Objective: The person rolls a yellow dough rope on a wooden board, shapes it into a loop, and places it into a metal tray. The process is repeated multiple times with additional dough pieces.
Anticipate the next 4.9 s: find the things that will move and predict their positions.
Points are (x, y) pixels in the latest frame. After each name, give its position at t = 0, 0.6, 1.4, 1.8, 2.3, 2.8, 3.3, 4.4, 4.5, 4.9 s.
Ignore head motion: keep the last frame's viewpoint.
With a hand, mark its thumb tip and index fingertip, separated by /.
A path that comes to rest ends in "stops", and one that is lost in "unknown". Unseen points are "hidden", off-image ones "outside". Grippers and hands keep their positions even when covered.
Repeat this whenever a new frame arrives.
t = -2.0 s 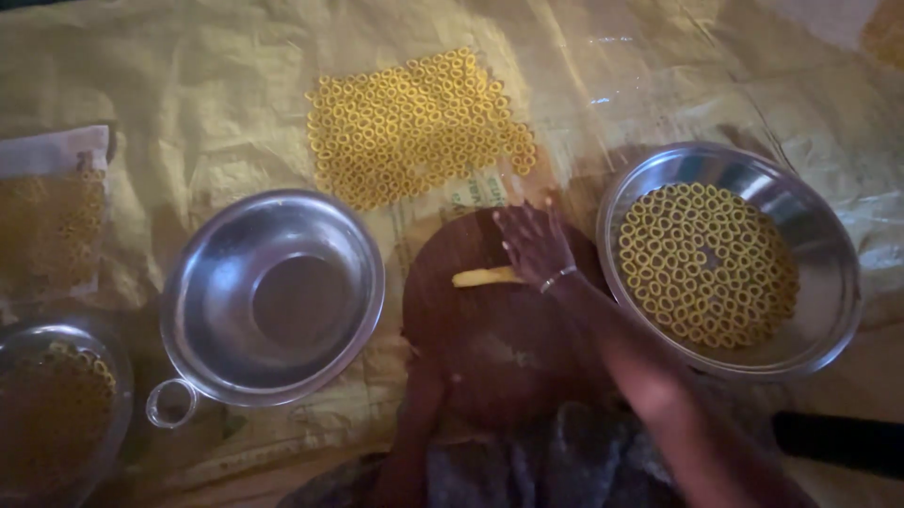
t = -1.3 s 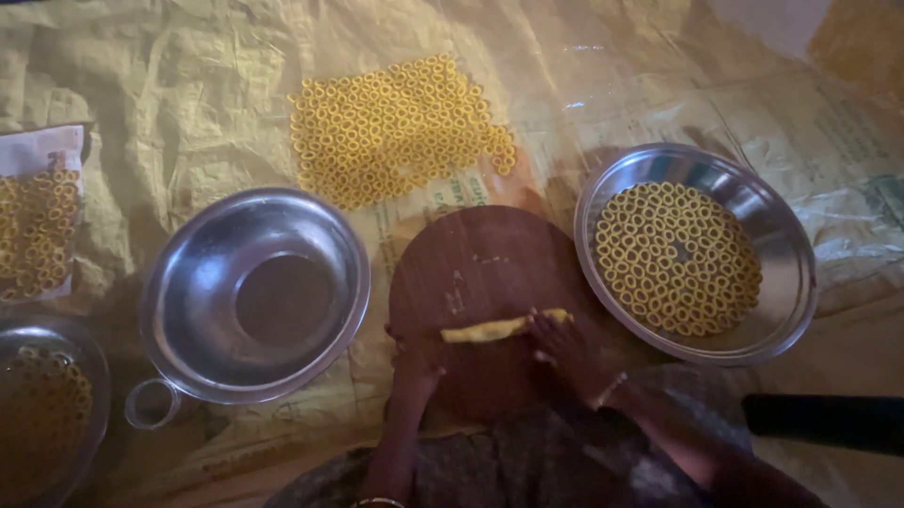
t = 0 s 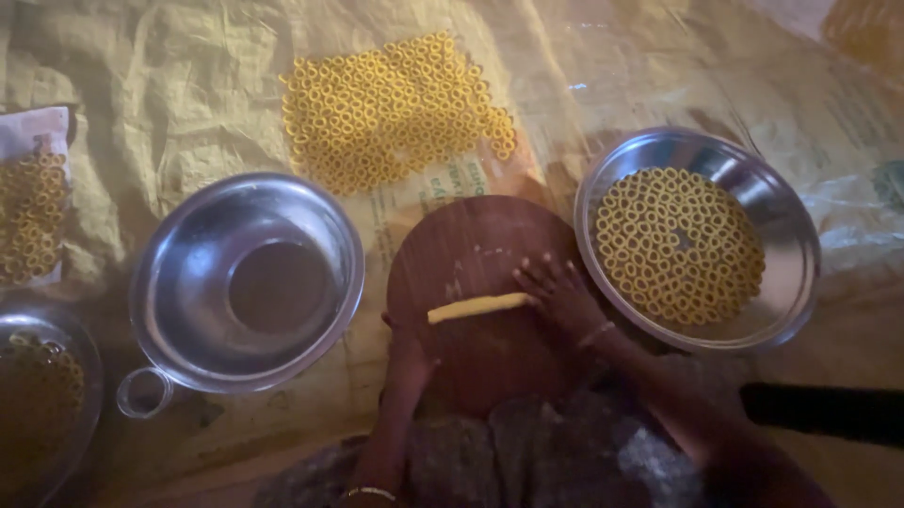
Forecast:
yellow dough rope: (494, 302) (485, 297) (515, 308) (511, 318) (479, 255) (515, 324) (481, 251) (480, 254) (481, 255) (511, 317)
left hand: (441, 356)/(382, 315) (441, 359)/(399, 310) (443, 355)/(395, 320) (444, 357)/(416, 327) (444, 361)/(409, 329) (441, 364)/(410, 338) (441, 359)/(386, 326) (440, 364)/(403, 333) (440, 362)/(403, 332) (438, 360)/(412, 329)
right hand: (530, 301)/(518, 272) (521, 300)/(540, 261) (569, 301)/(558, 289) (474, 345)/(459, 318) (413, 263)/(410, 228) (495, 381)/(478, 344) (424, 260)/(428, 235) (451, 221)/(460, 186) (458, 222)/(474, 191) (525, 334)/(516, 299)

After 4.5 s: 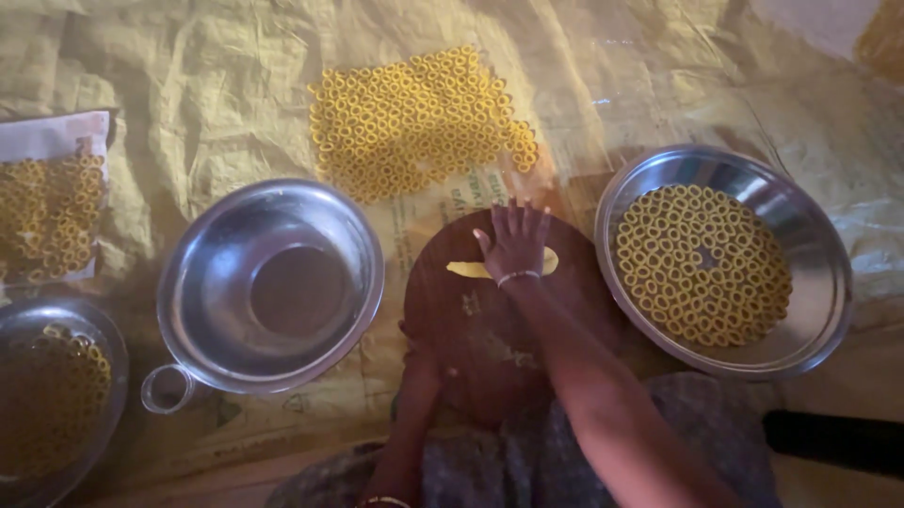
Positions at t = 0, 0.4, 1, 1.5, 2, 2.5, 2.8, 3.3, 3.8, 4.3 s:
yellow dough rope: (501, 267) (530, 331) (505, 280) (520, 328) (513, 291) (515, 298) (525, 342) (498, 274) (522, 327) (510, 302)
left hand: (456, 373)/(420, 341) (454, 370)/(430, 338) (452, 375)/(431, 353) (457, 368)/(416, 325) (453, 370)/(405, 339) (454, 371)/(411, 335) (453, 366)/(396, 327) (454, 373)/(415, 339) (455, 374)/(436, 346) (452, 371)/(426, 337)
right hand: (479, 234)/(496, 203) (544, 348)/(536, 313) (505, 239)/(497, 207) (544, 339)/(556, 296) (538, 261)/(534, 229) (546, 290)/(562, 252) (584, 366)/(582, 326) (490, 244)/(493, 209) (544, 341)/(547, 306) (483, 302)/(478, 269)

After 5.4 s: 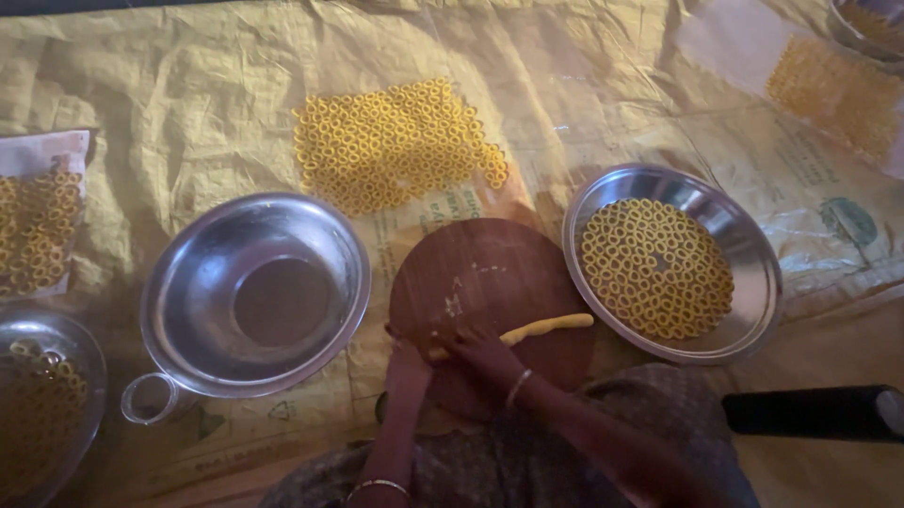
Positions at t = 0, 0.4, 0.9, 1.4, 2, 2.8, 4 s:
yellow dough rope: (511, 336) (484, 308) (489, 306) (477, 249) (497, 314) (489, 295) (494, 306)
left hand: (428, 359)/(390, 332) (440, 369)/(405, 344) (443, 372)/(397, 335) (444, 371)/(412, 342) (441, 374)/(403, 339) (439, 371)/(386, 335) (436, 371)/(415, 340)
right hand: (457, 360)/(434, 334) (508, 300)/(520, 269) (513, 317)/(519, 298) (467, 216)/(475, 188) (519, 347)/(504, 320) (475, 290)/(469, 258) (459, 351)/(447, 323)

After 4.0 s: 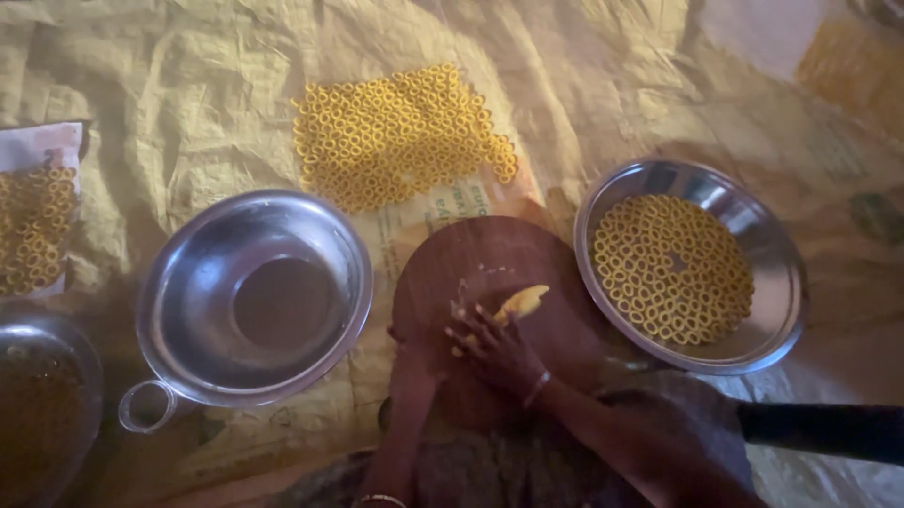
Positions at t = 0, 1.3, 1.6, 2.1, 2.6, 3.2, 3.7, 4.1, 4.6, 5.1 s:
yellow dough rope: (503, 313) (510, 281) (533, 325) (526, 335) (521, 329) (499, 288) (498, 299) (488, 283) (508, 341) (479, 297)
left hand: (442, 375)/(421, 342) (447, 379)/(405, 348) (445, 376)/(404, 340) (445, 372)/(414, 340) (441, 368)/(413, 341) (446, 373)/(400, 341) (445, 375)/(393, 332) (440, 370)/(410, 343) (444, 373)/(403, 343) (443, 374)/(386, 337)
right hand: (466, 360)/(453, 331) (454, 249)/(457, 213) (501, 343)/(493, 305) (505, 353)/(493, 308) (498, 334)/(498, 298) (455, 246)/(458, 214) (460, 299)/(454, 269) (446, 245)/(456, 218) (484, 382)/(471, 350) (425, 295)/(416, 259)

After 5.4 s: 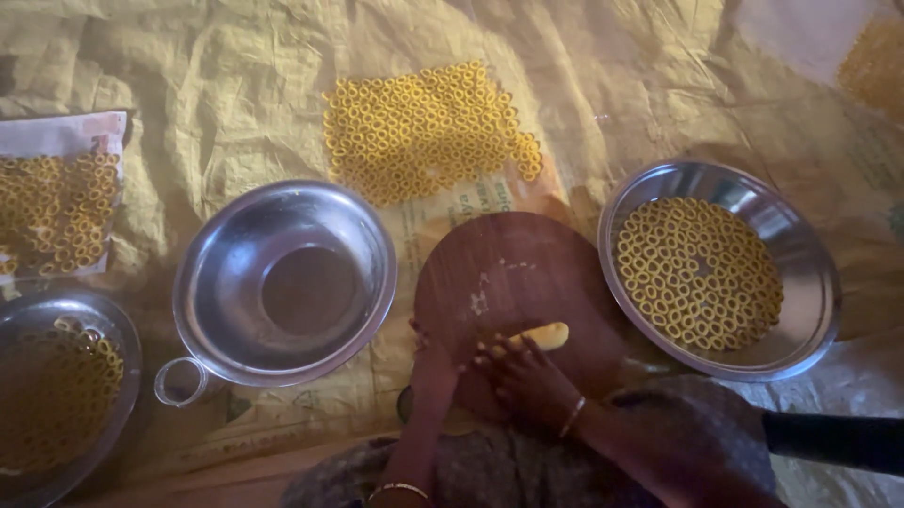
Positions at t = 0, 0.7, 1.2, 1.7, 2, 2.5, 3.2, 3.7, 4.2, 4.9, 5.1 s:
yellow dough rope: (527, 340) (508, 293) (524, 328) (504, 288) (514, 334) (505, 278) (522, 331) (509, 261) (513, 318) (504, 263) (507, 288)
left hand: (465, 369)/(420, 331) (461, 362)/(417, 331) (455, 353)/(438, 342) (459, 361)/(423, 335) (460, 366)/(421, 328) (463, 367)/(417, 338) (459, 372)/(439, 344) (460, 378)/(434, 354) (460, 370)/(427, 337) (457, 372)/(417, 341) (461, 370)/(431, 344)
right hand: (498, 392)/(480, 357) (451, 300)/(449, 264) (498, 355)/(486, 321) (461, 262)/(475, 225) (500, 357)/(503, 319) (488, 267)/(490, 235) (544, 376)/(537, 337) (510, 231)/(526, 197) (546, 364)/(549, 324) (528, 229)/(545, 196) (541, 285)/(553, 251)

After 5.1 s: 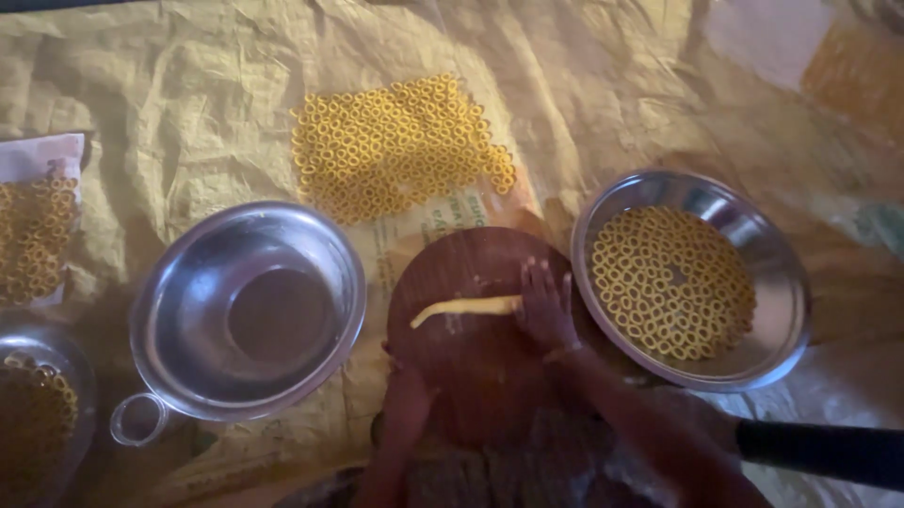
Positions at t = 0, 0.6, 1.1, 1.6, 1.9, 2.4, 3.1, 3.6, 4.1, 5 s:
yellow dough rope: (484, 305) (480, 304) (482, 309) (486, 339) (471, 290) (494, 354) (468, 293) (491, 356) (482, 291) (491, 347)
left hand: (441, 389)/(410, 364) (441, 393)/(412, 368) (439, 389)/(413, 362) (440, 387)/(412, 349) (439, 388)/(390, 354) (438, 390)/(402, 349) (438, 385)/(398, 358) (438, 387)/(410, 357) (436, 387)/(392, 358) (429, 373)/(398, 353)
right hand: (518, 301)/(529, 266) (521, 282)/(520, 251) (527, 310)/(536, 277) (516, 356)/(509, 320) (471, 260)/(474, 225) (543, 368)/(527, 335) (458, 263)/(471, 234) (531, 382)/(518, 350) (453, 277)/(451, 246) (424, 356)/(407, 332)

